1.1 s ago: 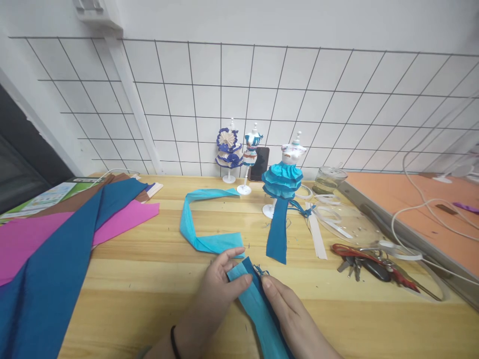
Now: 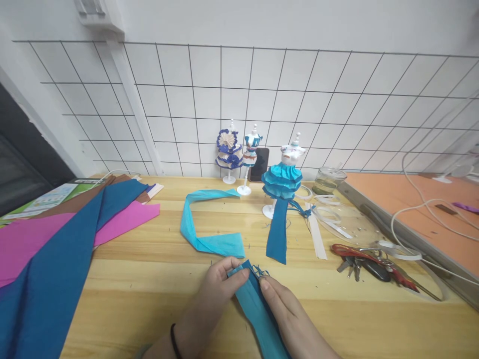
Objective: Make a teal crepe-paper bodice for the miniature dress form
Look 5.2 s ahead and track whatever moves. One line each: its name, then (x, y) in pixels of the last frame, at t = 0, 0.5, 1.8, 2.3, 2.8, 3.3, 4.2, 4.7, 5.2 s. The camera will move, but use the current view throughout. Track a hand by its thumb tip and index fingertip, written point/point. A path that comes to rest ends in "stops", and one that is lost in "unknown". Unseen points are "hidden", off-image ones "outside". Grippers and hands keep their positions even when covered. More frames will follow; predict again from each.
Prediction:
turquoise crepe strip with dark teal edge: (260, 319) (261, 323) (251, 304) (237, 288) (233, 282) (227, 278) (209, 289) (272, 266) (244, 282)
black and yellow thread snips: hidden (255, 272) (303, 260) (328, 210) (305, 203) (314, 227) (255, 228) (372, 195) (410, 272)
thin teal paper trimmings: (260, 271) (260, 271) (298, 244) (314, 212) (299, 206) (303, 226) hidden hidden hidden
left hand: (254, 268)/(252, 275) (259, 277)/(253, 285) (247, 264)/(244, 261) (241, 261)/(235, 245) (241, 261)/(233, 245) (222, 243)/(215, 230) (224, 206)/(215, 184) outside unknown
right hand: (260, 282)/(251, 275) (262, 279)/(251, 274) (301, 239)/(283, 246) (318, 211)/(321, 220) (304, 208)/(303, 204) (308, 231)/(315, 236) (224, 230)/(245, 225) (329, 194)/(346, 202) (369, 258)/(386, 267)

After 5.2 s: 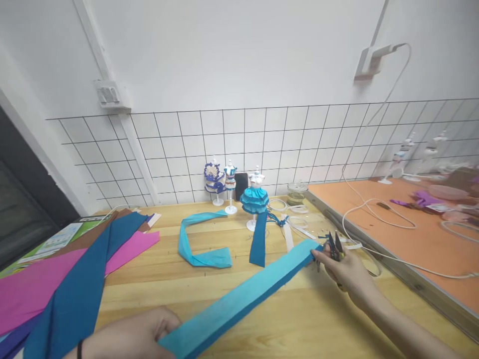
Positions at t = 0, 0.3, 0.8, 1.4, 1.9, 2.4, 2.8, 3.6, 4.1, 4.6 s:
turquoise crepe strip with dark teal edge: (243, 300) (228, 315) (250, 316) stops
black and yellow thread snips: (337, 254) (345, 247) (314, 265) (322, 256) (330, 249) (332, 247) stops
thin teal paper trimmings: hidden hidden (286, 272) (272, 275) (278, 236) (273, 233) (280, 224) (278, 229) (278, 234) (278, 234)
right hand: (313, 248)/(326, 254) (323, 252)/(335, 257) (304, 289)/(300, 291) (306, 268)/(302, 273) (309, 257)/(304, 261) (309, 256)/(304, 259) (310, 251)/(304, 255) (303, 250)/(299, 245) (306, 252)/(298, 241) (309, 241)/(300, 245)

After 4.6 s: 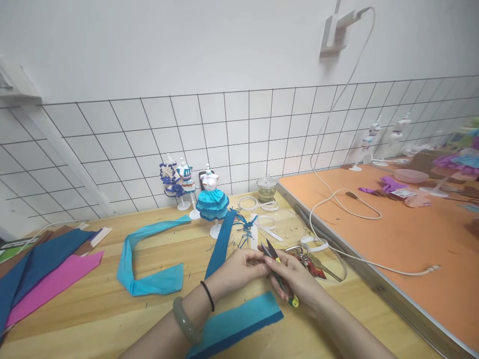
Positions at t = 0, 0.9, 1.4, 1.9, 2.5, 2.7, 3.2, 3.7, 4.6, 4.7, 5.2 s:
turquoise crepe strip with dark teal edge: (223, 330) (223, 330) (223, 330) (193, 337) (191, 345) (201, 348) (238, 326) (253, 308) (242, 306) (240, 308) (237, 300)
black and yellow thread snips: (278, 269) (286, 265) (291, 289) (289, 311) (286, 325) stops
left hand: (276, 266)/(277, 271) (249, 247)/(251, 256) (196, 276)/(202, 276) outside outside outside outside (143, 328)/(154, 324) (135, 296)/(148, 281) (133, 295)/(147, 279) (116, 290)/(138, 274)
right hand: (264, 256)/(257, 259) (277, 242)/(263, 247) (284, 284)/(294, 300) (272, 281)/(276, 292) outside outside (280, 333)/(288, 337) (235, 323)/(231, 313) (150, 324)/(162, 329) (147, 326)/(162, 331) (142, 304)/(157, 319)

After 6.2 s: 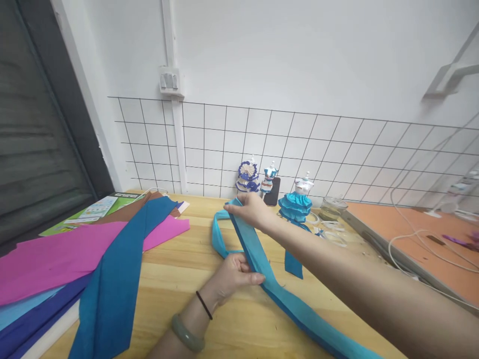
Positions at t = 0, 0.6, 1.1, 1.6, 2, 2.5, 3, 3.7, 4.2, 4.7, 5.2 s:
turquoise crepe strip with dark teal edge: (283, 297) (290, 236) (351, 303) (351, 321) (327, 313) (337, 322) (322, 325) stops
plain turquoise crepe strip: (217, 237) (217, 237) (217, 237) (217, 237) (217, 237) (217, 237) (217, 236) (210, 237) (185, 219) stops
miniature dress form with teal ruffled skirt: (296, 204) (296, 204) (296, 204) (296, 204) (296, 204) (299, 201) (302, 195) (279, 225) (271, 231) stops
left hand: (267, 279)/(269, 267) (260, 279)/(265, 275) (247, 280)/(245, 277) (248, 282)/(248, 281) (244, 286)/(247, 274) (251, 298)/(254, 294) (231, 259)/(230, 255) (208, 247)/(212, 234) (190, 233)/(192, 224) (211, 234)/(216, 229) (214, 237)/(220, 233)
right hand: (226, 205)/(235, 212) (357, 144)/(357, 147) unknown

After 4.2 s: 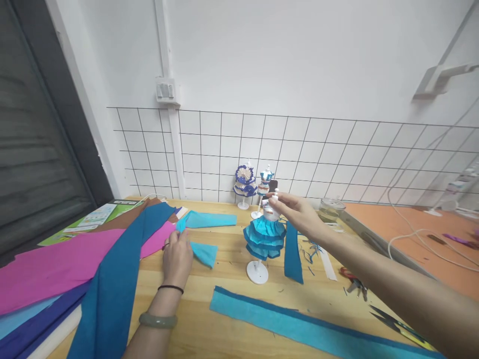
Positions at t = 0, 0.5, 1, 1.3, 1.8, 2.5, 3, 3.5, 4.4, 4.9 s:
turquoise crepe strip with dark teal edge: (311, 329) (311, 329) (311, 329) (311, 329) (311, 329) (311, 329) (311, 329) (295, 338) (318, 329) (326, 319)
plain turquoise crepe strip: (182, 225) (183, 227) (183, 229) (183, 229) (184, 230) (184, 232) (204, 210) stops
left hand: (187, 240)/(189, 230) (207, 240)/(212, 234) (210, 243)/(216, 238) (211, 244)/(217, 240) (211, 243)/(214, 241) (233, 253)/(237, 253) (232, 272)/(230, 279) (228, 299)/(228, 297) (253, 288)/(251, 289) (260, 273)/(257, 275)
right hand: (272, 200)/(263, 198) (272, 201)/(262, 199) (273, 205)/(262, 209) (280, 202)/(265, 202) (299, 239)/(296, 238) (290, 283)/(282, 289) (294, 298)/(287, 288) (269, 311)/(262, 313) (288, 308)/(282, 303) (270, 288)/(279, 298)

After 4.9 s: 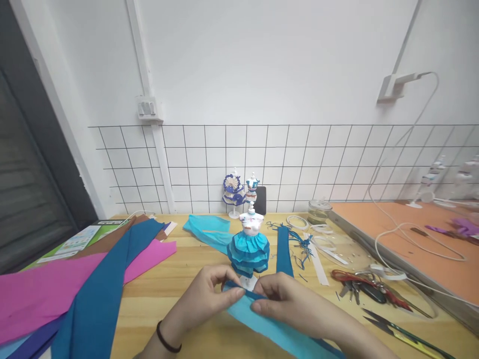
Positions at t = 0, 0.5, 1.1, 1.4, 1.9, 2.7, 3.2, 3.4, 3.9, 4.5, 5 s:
turquoise crepe strip with dark teal edge: (296, 339) (320, 284) (312, 266) (301, 269) (299, 268) (305, 275) (300, 287) (296, 286) (293, 286) (300, 279) (305, 276)
left hand: (244, 290)/(241, 292) (254, 234)/(252, 238) (250, 223)/(243, 227) (245, 219)/(243, 225) (252, 231)/(246, 223) (230, 207)/(246, 219) (217, 207)/(237, 216) (215, 206)/(230, 215) (249, 233)/(236, 202) (260, 237)/(237, 199) (243, 237)/(238, 200)
right hand: (254, 305)/(265, 315) (264, 237)/(261, 248) (267, 224)/(266, 230) (266, 222)/(265, 228) (269, 220)/(269, 229) (266, 229)/(267, 238) (257, 246)/(255, 252) (256, 244)/(255, 251) (256, 243)/(257, 250) (273, 225)/(273, 233) (266, 229)/(274, 240)

